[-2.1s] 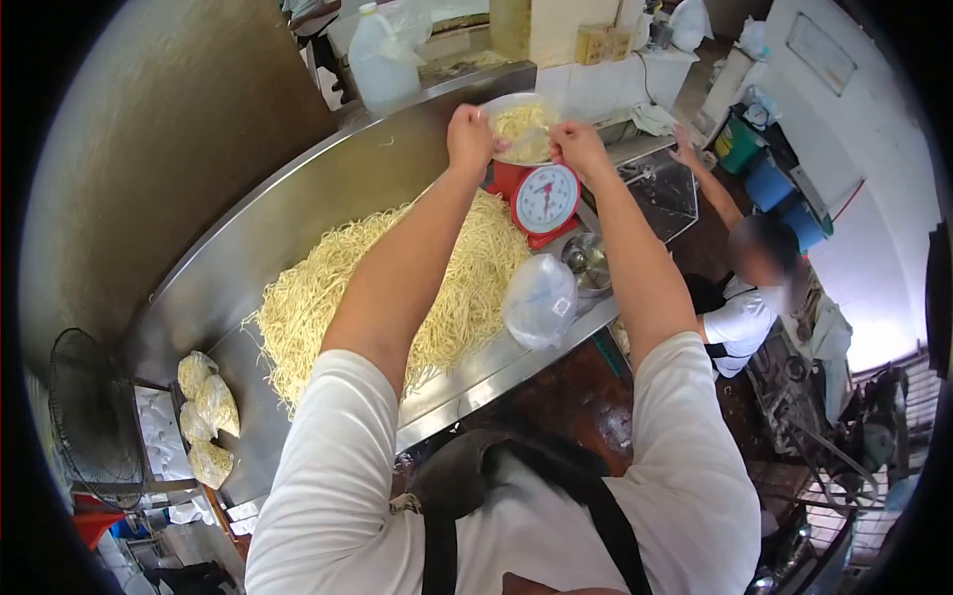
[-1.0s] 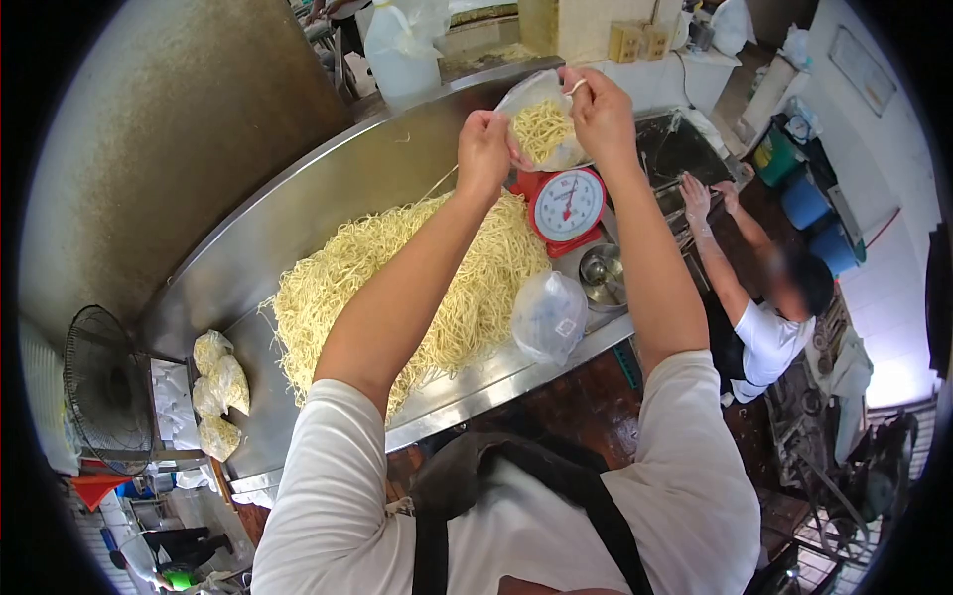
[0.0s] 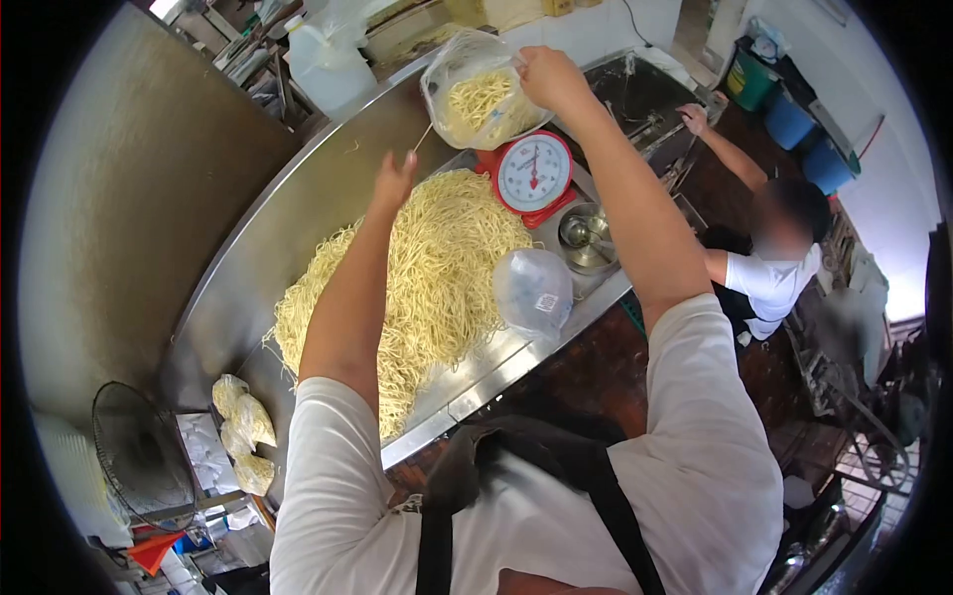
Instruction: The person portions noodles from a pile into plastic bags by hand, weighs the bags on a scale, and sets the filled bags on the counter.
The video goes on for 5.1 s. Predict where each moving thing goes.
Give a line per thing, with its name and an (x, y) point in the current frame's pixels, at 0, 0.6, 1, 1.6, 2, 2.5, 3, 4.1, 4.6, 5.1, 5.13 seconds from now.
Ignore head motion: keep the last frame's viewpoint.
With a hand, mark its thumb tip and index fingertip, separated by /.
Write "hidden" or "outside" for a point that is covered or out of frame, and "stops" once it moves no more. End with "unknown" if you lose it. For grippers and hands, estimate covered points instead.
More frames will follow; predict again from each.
clear plastic bag of noodles: (481, 94) (484, 99) (434, 126) stops
handful of yellow noodles: hidden hidden (335, 351) (196, 341) (204, 313) (245, 228) (268, 275) (217, 221) (318, 282) (472, 188) (495, 175)
left hand: (407, 155)/(387, 151) (204, 192)/(219, 192) (344, 348)/(332, 344) (182, 337)/(179, 330) (262, 337)/(270, 332) (291, 349)/(295, 349) (268, 296)/(278, 284) (320, 343)/(301, 327) (301, 316)/(310, 319) (324, 337)/(321, 339) (322, 333)/(317, 335)
right hand: (521, 76)/(519, 69) (518, 75)/(517, 67) (452, 169)/(445, 144) (206, 357)/(193, 329) (103, 290)/(114, 284) (150, 256)/(162, 258) (241, 269)/(241, 255) (222, 248)/(224, 241) (316, 329)/(316, 294) (457, 174)/(451, 175) (477, 166)/(471, 163)

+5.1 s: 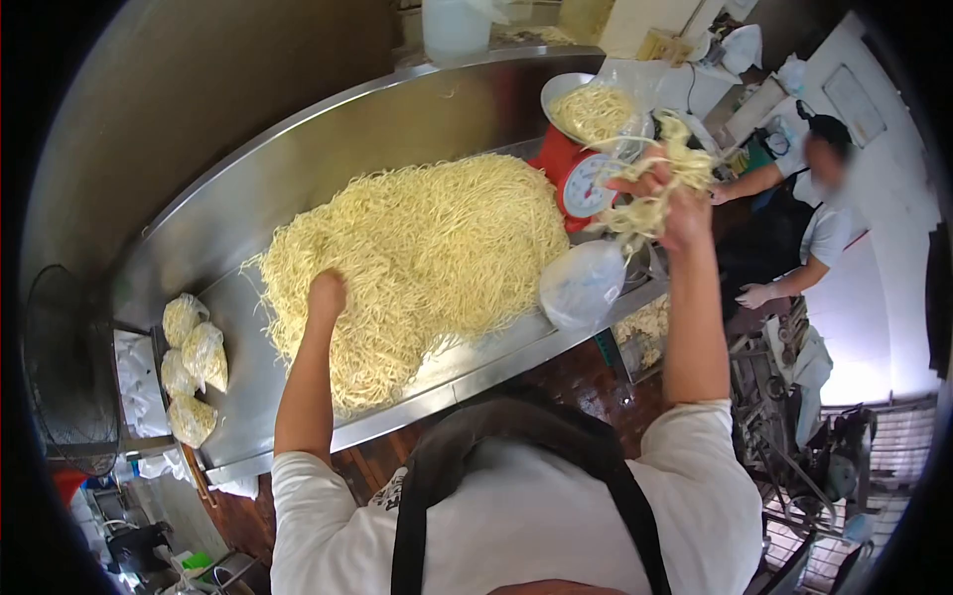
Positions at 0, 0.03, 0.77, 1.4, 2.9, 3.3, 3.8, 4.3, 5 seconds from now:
clear plastic bag of noodles: (600, 113) (600, 113) (613, 103) (546, 110) (206, 299) stops
clear plastic bag of noodles: hidden hidden hidden hidden hidden hidden (588, 283) (434, 261) (260, 399)
handful of yellow noodles: (663, 178) (682, 178) (643, 44) hidden hidden hidden hidden hidden hidden
left hand: (346, 275)/(338, 277) (348, 269)/(338, 270) (580, 59)/(585, 71) (486, 34)/(506, 56) (227, 253)/(233, 252) (367, 112)/(372, 108) (396, 181)/(379, 145) (327, 301)/(378, 308) (242, 428)/(220, 379)
right hand: (659, 164)/(645, 161) (675, 166)/(661, 161) (627, 62)/(623, 48) (610, 79)/(604, 41) (447, 389)/(439, 377) (633, 278)/(644, 258) (601, 289)/(613, 294) (492, 354)/(471, 341) (255, 369)/(264, 374)

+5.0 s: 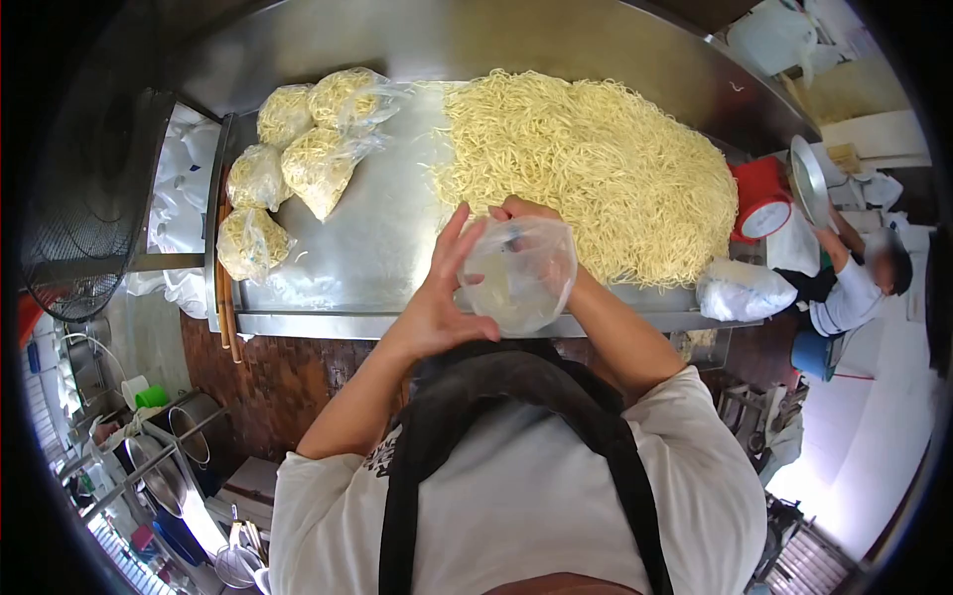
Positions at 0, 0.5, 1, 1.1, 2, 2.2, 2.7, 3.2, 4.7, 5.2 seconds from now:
clear plastic bag of noodles: (518, 274) (400, 232) (430, 125) (431, 96) (409, 184) (404, 183) (397, 212) (415, 216) (370, 216) (403, 232)
large bunch of yellow noodles: hidden (544, 151) (645, 46) (669, 52) (441, 194) (410, 186) hidden hidden hidden hidden
left hand: (500, 312)/(477, 224) (363, 198)/(355, 201) (362, 80)/(352, 88) (360, 50)/(352, 65) (417, 229)/(412, 223) (443, 225)/(439, 223) (446, 228)/(442, 231) (454, 200)/(449, 185) (418, 222)/(412, 219) (360, 204)/(371, 215)
right hand: (494, 225)/(503, 236) (534, 170)/(531, 140) unknown

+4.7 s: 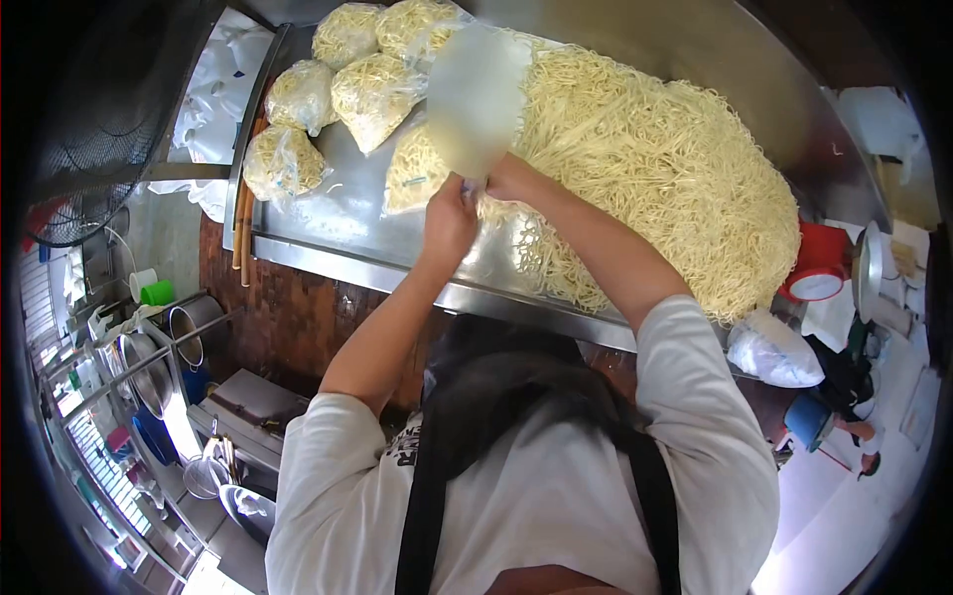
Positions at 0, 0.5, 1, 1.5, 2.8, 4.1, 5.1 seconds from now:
clear plastic bag of noodles: (421, 168) (456, 198) (473, 227) (471, 239) (430, 205) (462, 213) (863, 369)
left hand: (476, 187)/(469, 183) (413, 155)/(424, 171) (434, 153)/(441, 160) (492, 213)/(489, 184) (446, 250)/(422, 221) (502, 243)/(503, 225) (926, 336)/(916, 319)
right hand: (471, 182)/(464, 174) (523, 201)/(507, 179) (508, 193)/(495, 176) (546, 207)/(534, 166) (635, 155)/(639, 140) (569, 220)/(565, 221) (902, 350)/(908, 332)

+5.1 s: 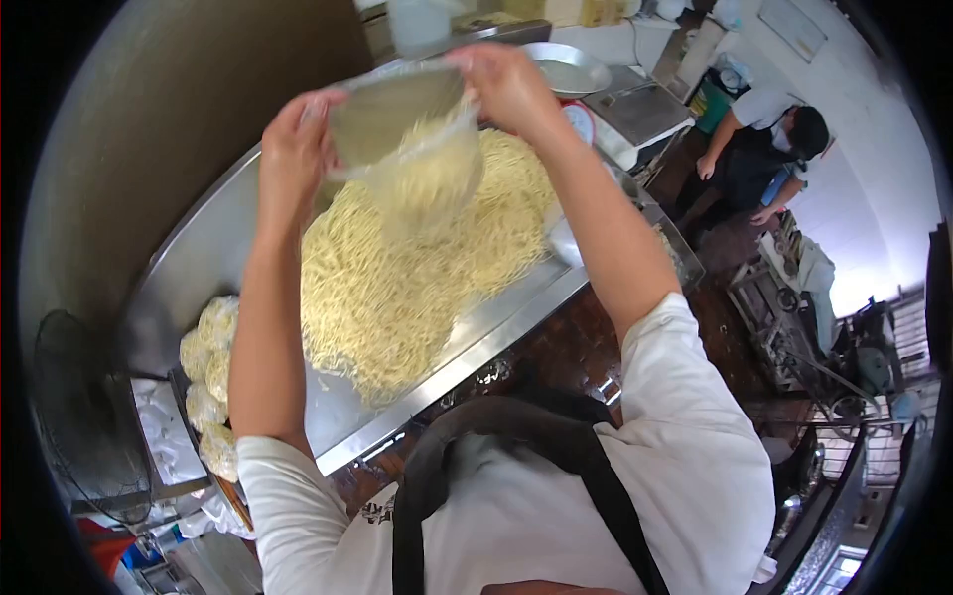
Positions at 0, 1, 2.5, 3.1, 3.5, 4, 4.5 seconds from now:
clear plastic bag of noodles: (421, 156) (598, 59) (244, 423) stops
clear plastic bag of noodles: hidden hidden hidden (582, 209) (593, 201) (469, 215) (316, 391)
left hand: (320, 101)/(340, 102) (564, 7)/(550, 8) (203, 412)/(193, 411) (262, 333)/(243, 322) (364, 281)/(350, 265) (369, 244)/(413, 246) (274, 389)/(271, 377)
right hand: (463, 71)/(447, 64) (648, 215)/(639, 204) (601, 172)/(609, 153) (608, 179)/(619, 181) (618, 199)/(631, 205) (548, 179)/(550, 215) (306, 315)/(279, 294)

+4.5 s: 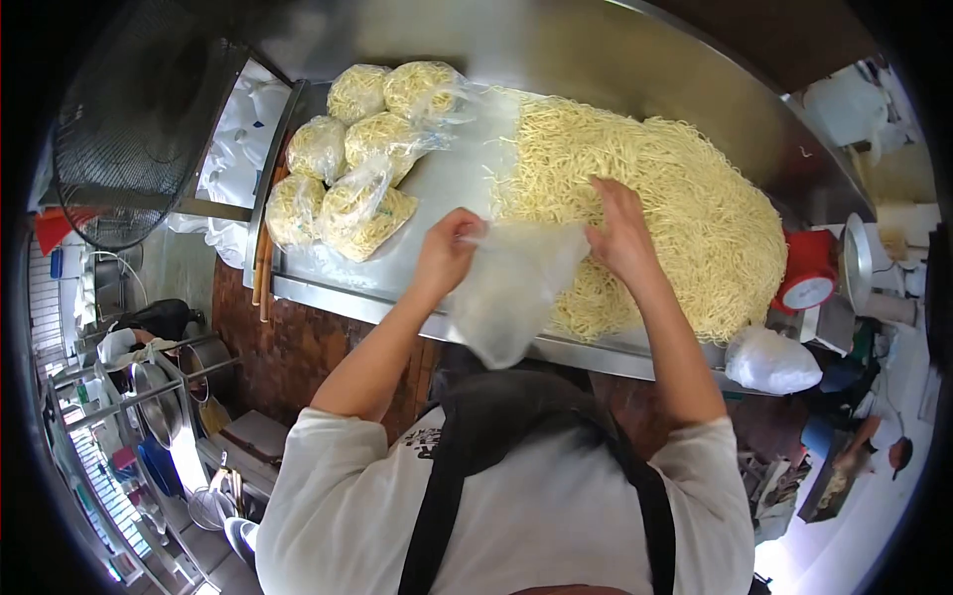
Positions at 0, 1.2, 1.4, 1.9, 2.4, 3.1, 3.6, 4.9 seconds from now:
clear plastic bag of noodles: (509, 283) (604, 58) (667, 107) (486, 171) (479, 188) (501, 201) (496, 251) (499, 202)
large bunch of yellow noodles: (596, 208) (738, 139) (627, 193) (504, 202) (492, 205) (556, 217) (569, 189) hidden
left hand: (468, 241)/(478, 226) (569, 21)/(554, 28) (605, 154)/(604, 136) (481, 206)/(479, 205) (486, 231)/(476, 232) (537, 226)/(546, 199) (522, 231)/(522, 198) (562, 233)/(557, 241)
right hand: (595, 224)/(594, 178) (774, 144)/(762, 71) (608, 147)/(608, 107) (524, 208)/(515, 181) (523, 211)/(517, 191) (581, 236)/(575, 197) (606, 173)/(609, 159) (503, 196)/(495, 187)

